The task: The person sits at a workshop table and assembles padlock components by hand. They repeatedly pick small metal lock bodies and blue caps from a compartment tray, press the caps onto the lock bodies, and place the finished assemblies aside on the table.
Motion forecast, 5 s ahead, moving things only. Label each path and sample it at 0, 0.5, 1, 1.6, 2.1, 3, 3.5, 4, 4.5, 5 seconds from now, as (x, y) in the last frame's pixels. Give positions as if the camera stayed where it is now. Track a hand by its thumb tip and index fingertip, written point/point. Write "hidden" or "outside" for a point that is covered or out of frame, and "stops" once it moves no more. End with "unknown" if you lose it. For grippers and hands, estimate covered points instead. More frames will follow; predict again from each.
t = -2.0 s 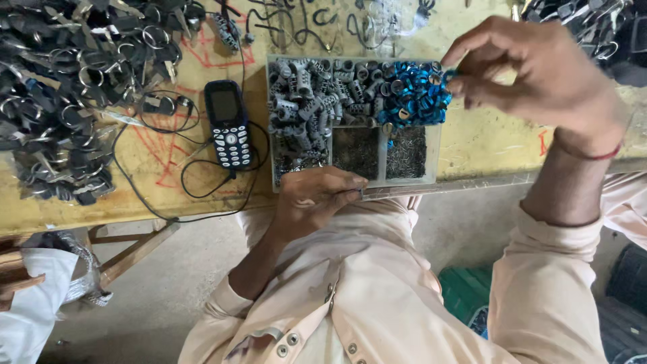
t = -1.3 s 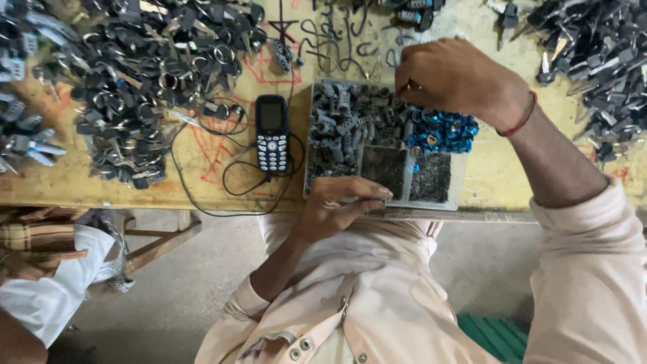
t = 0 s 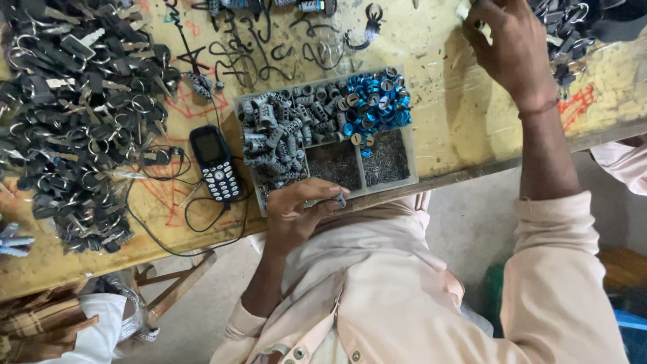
grey lock cylinder: (339, 200) (341, 194) (344, 195) (341, 188) (342, 186) (336, 208) (332, 186) (340, 197) (347, 208) (485, 76)
blue metal cap: hidden hidden hidden hidden hidden (343, 207) (340, 183) (348, 195) (355, 206) (392, 157)
pair of black-headed keys on a ring: hidden (493, 30) (461, 118) (461, 118) (461, 118) (461, 118) (458, 116) (377, 199) (365, 204) (475, 96)
left hand: (338, 206)/(335, 195) (339, 201)/(337, 190) (341, 200)/(339, 193) (340, 197)/(336, 191) (339, 195)/(336, 190) (341, 210)/(338, 198) (339, 190)/(336, 175) (339, 210)/(346, 196) (349, 211)/(349, 198) (322, 196)/(317, 176)
right hand: (477, 34)/(481, 19) (479, 23)/(486, 17) (480, 105)/(482, 99) (382, 145)/(378, 134) (367, 148)/(365, 136) (408, 166)/(398, 160) (464, 124)/(462, 116) (367, 203)/(371, 179) (377, 204)/(357, 177) (459, 117)/(478, 84)

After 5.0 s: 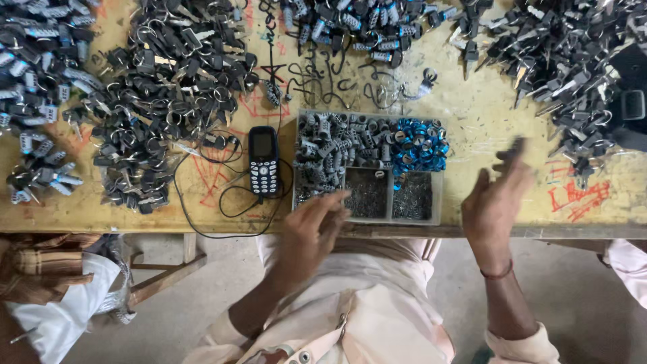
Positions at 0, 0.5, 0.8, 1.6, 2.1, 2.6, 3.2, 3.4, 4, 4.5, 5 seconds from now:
grey lock cylinder: (518, 147) (461, 153) stops
blue metal cap: (419, 196) (464, 160) stops
pair of black-headed keys on a ring: (505, 162) (468, 178) stops
left hand: (348, 215)/(347, 196) (317, 206)/(319, 200) (325, 204)/(317, 205) (363, 212)/(364, 203) (363, 216)/(365, 208) (361, 219)/(364, 216) (362, 218)/(363, 215) (365, 221)/(363, 216) (371, 233)/(375, 227) (369, 232)/(371, 226) (359, 233)/(363, 231)
right hand: (487, 176)/(511, 151) (364, 200)/(366, 190) (367, 203)/(367, 192) (378, 212)/(376, 210) (378, 219)/(376, 214) (392, 220)/(394, 211) (417, 210)/(421, 202) (415, 210)/(418, 202) (386, 233)/(386, 232) (382, 233)/(385, 229) (387, 223)/(377, 206)

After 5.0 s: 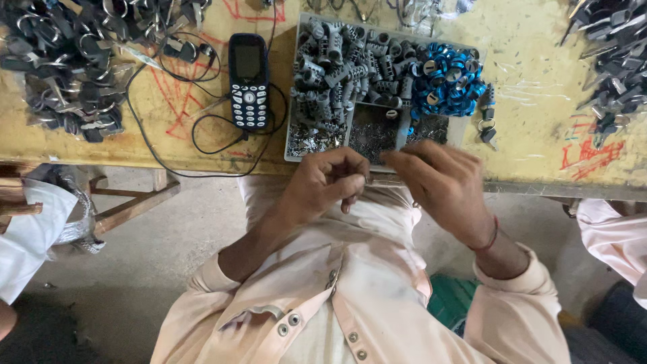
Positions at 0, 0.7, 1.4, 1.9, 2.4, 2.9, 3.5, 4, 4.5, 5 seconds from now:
grey lock cylinder: (489, 95) (489, 95) (489, 95) (489, 95) (489, 95) (489, 95) (489, 95) (489, 95) (489, 95) (432, 113)
blue metal cap: (489, 105) (489, 105) (489, 105) (489, 105) (489, 105) (489, 105) (489, 105) (489, 105) (489, 105) (435, 123)
pair of black-headed keys on a ring: (488, 126) (488, 126) (488, 126) (488, 126) (488, 126) (488, 126) (488, 126) (488, 126) (482, 140) (409, 170)
grey lock cylinder: hidden hidden hidden (393, 148) (378, 166) (383, 175) (385, 177) (387, 174) (376, 175) (381, 180)
blue metal cap: hidden hidden hidden hidden hidden hidden (421, 167) (404, 171) (383, 175) (389, 179)
left hand: (360, 181)/(364, 179) (370, 184)/(372, 181) (366, 173)/(369, 170) (364, 172)/(367, 166) (367, 172)/(363, 174) (377, 190)/(373, 166) (368, 194)/(388, 180) (371, 188)/(387, 168) (379, 178)/(386, 163) (377, 179)/(389, 161)
right hand: (393, 172)/(386, 153) (404, 131)/(404, 126) (419, 114)/(424, 102) (395, 158)/(395, 132) (390, 170)/(383, 154) (377, 179)/(386, 159) (429, 167)/(422, 160) (383, 183)/(392, 161) (473, 147)/(495, 135) (398, 178)/(438, 168)

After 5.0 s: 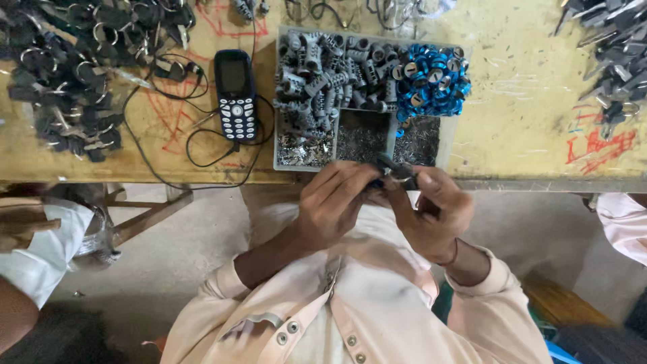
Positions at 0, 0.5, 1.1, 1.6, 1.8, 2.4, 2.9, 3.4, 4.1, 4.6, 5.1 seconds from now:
grey lock cylinder: (419, 116) (356, 139) (347, 128) outside outside hidden hidden hidden hidden hidden hidden
blue metal cap: (423, 125) (362, 148) (351, 137) outside outside hidden hidden hidden hidden hidden hidden
pair of black-headed keys on a ring: (397, 174) (377, 171) (363, 172) outside outside hidden hidden hidden hidden hidden hidden
grey lock cylinder: (369, 185) (354, 178) (348, 188) hidden hidden hidden hidden hidden hidden hidden hidden
blue metal cap: (376, 184) (360, 179) (355, 187) hidden hidden hidden hidden hidden hidden hidden hidden
left hand: (366, 184)/(374, 166) (357, 187)/(358, 167) (358, 200)/(361, 184) (307, 162)/(304, 157) (305, 162)/(309, 153) (315, 162)/(307, 158) (305, 160)/(304, 153) (357, 170)/(361, 159) (335, 176)/(332, 162) (325, 184)/(325, 172) (318, 168)/(319, 159)
right hand: (389, 182)/(425, 171) (366, 205)/(395, 178) (357, 215)/(375, 176) (372, 158)/(377, 141) (363, 159)/(375, 150) (363, 160)/(367, 152) (364, 153)/(366, 145) (365, 169)/(359, 170) (361, 183)/(362, 169) (352, 188)/(346, 185) (360, 176)/(360, 166)

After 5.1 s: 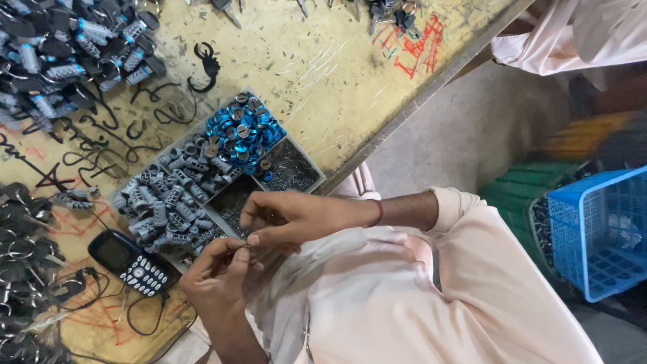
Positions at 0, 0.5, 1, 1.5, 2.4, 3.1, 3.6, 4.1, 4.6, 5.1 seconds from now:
grey lock cylinder: hidden hidden hidden hidden hidden hidden hidden hidden (205, 160) (261, 228)
left hand: (244, 248)/(239, 242) (245, 239)/(242, 235) (238, 239)/(239, 233) (266, 239)/(264, 234) (266, 246)/(271, 236) (279, 241)/(282, 231) (276, 239)/(278, 230) (264, 238)/(268, 230) (264, 237)/(266, 230) (260, 238)/(262, 229)
right hand: (255, 240)/(253, 230) (294, 178)/(289, 170) (258, 243)/(254, 228) (279, 229)/(274, 219) (245, 196)/(229, 194) (230, 163)/(218, 151) (126, 159)/(114, 146) (246, 149)/(232, 149) (216, 165)/(201, 158) (266, 218)/(251, 211)

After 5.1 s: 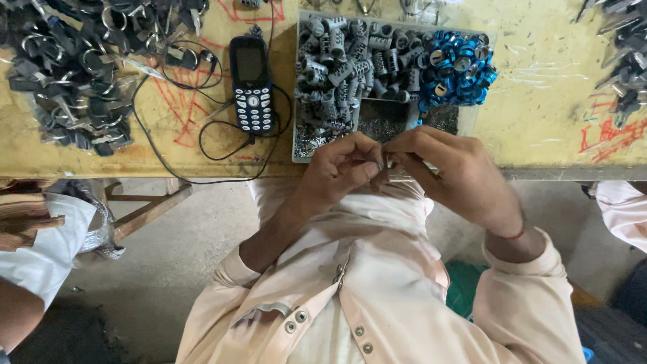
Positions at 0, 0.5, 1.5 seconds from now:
grey lock cylinder: (389, 162) (390, 163) (388, 182)
left hand: (370, 167)/(376, 161) (378, 168)/(374, 169) (383, 190)/(384, 178)
right hand: (400, 157)/(398, 141) (399, 165)/(388, 147) (430, 130)/(433, 123)

